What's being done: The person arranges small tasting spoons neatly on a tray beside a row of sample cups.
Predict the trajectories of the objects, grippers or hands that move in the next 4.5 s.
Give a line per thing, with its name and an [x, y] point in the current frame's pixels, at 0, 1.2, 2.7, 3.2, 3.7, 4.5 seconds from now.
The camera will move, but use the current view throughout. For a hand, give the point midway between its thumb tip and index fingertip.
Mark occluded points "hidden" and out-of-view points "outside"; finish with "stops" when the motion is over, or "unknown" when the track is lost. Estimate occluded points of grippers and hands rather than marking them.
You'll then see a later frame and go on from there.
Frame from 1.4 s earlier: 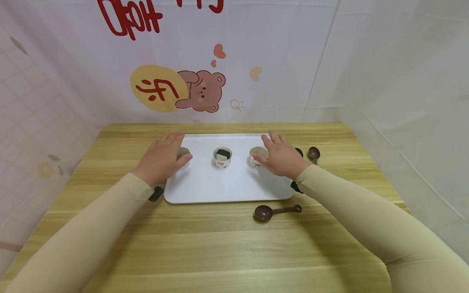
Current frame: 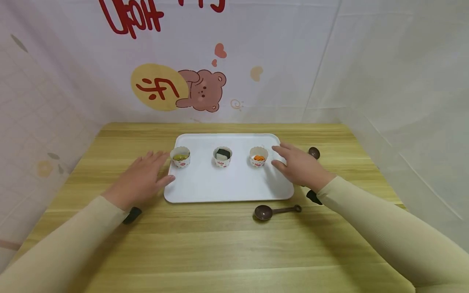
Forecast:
small brown spoon: [276, 212] [276, 212] [277, 213] [277, 214] [274, 211] [256, 189]
left hand: [171, 166] [171, 183] stops
right hand: [274, 156] [278, 194] [284, 216] [286, 219] [283, 216] [264, 198]

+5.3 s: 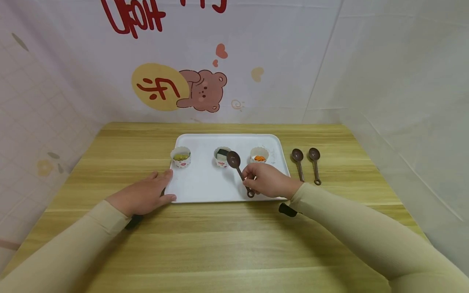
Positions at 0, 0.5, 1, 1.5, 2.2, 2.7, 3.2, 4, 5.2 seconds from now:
small brown spoon: [240, 173] [229, 168] [214, 167] [206, 168] [200, 166] [201, 167] stops
right hand: [245, 184] [233, 179] [215, 176] [206, 179] [201, 176] [201, 178] [202, 182] [203, 182] [201, 176]

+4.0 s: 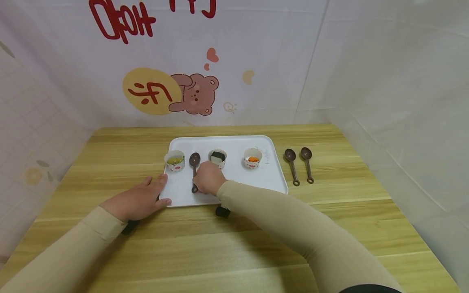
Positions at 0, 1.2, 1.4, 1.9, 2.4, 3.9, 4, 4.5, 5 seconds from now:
right hand: [197, 184] [195, 179] [194, 172] [196, 164] [202, 159] [234, 150] [236, 150] [249, 151] [264, 150]

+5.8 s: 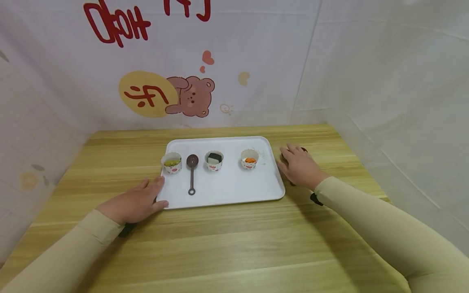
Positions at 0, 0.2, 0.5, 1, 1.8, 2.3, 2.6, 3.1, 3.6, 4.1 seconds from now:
right hand: [281, 155] [283, 159] [286, 162] [287, 169] [293, 179] stops

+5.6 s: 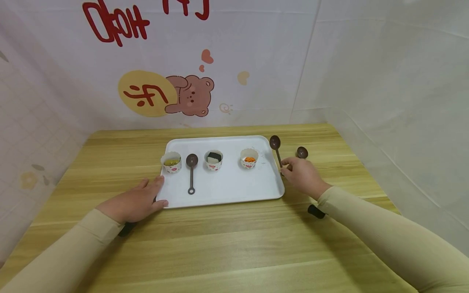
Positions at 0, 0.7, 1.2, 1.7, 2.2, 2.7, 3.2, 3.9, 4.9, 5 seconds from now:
small brown spoon: [278, 156] [262, 159] [249, 162] [240, 163] [235, 166] [234, 169] stops
right hand: [282, 168] [266, 172] [252, 175] [243, 177] [238, 180] [236, 183] [235, 185] stops

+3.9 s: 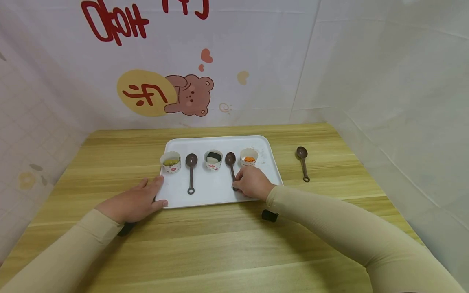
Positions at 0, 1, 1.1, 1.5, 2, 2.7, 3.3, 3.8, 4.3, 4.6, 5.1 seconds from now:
right hand: [234, 187] [234, 187] [234, 187] [235, 184] [236, 175] [243, 163] [246, 158] [248, 159] [252, 158] unknown

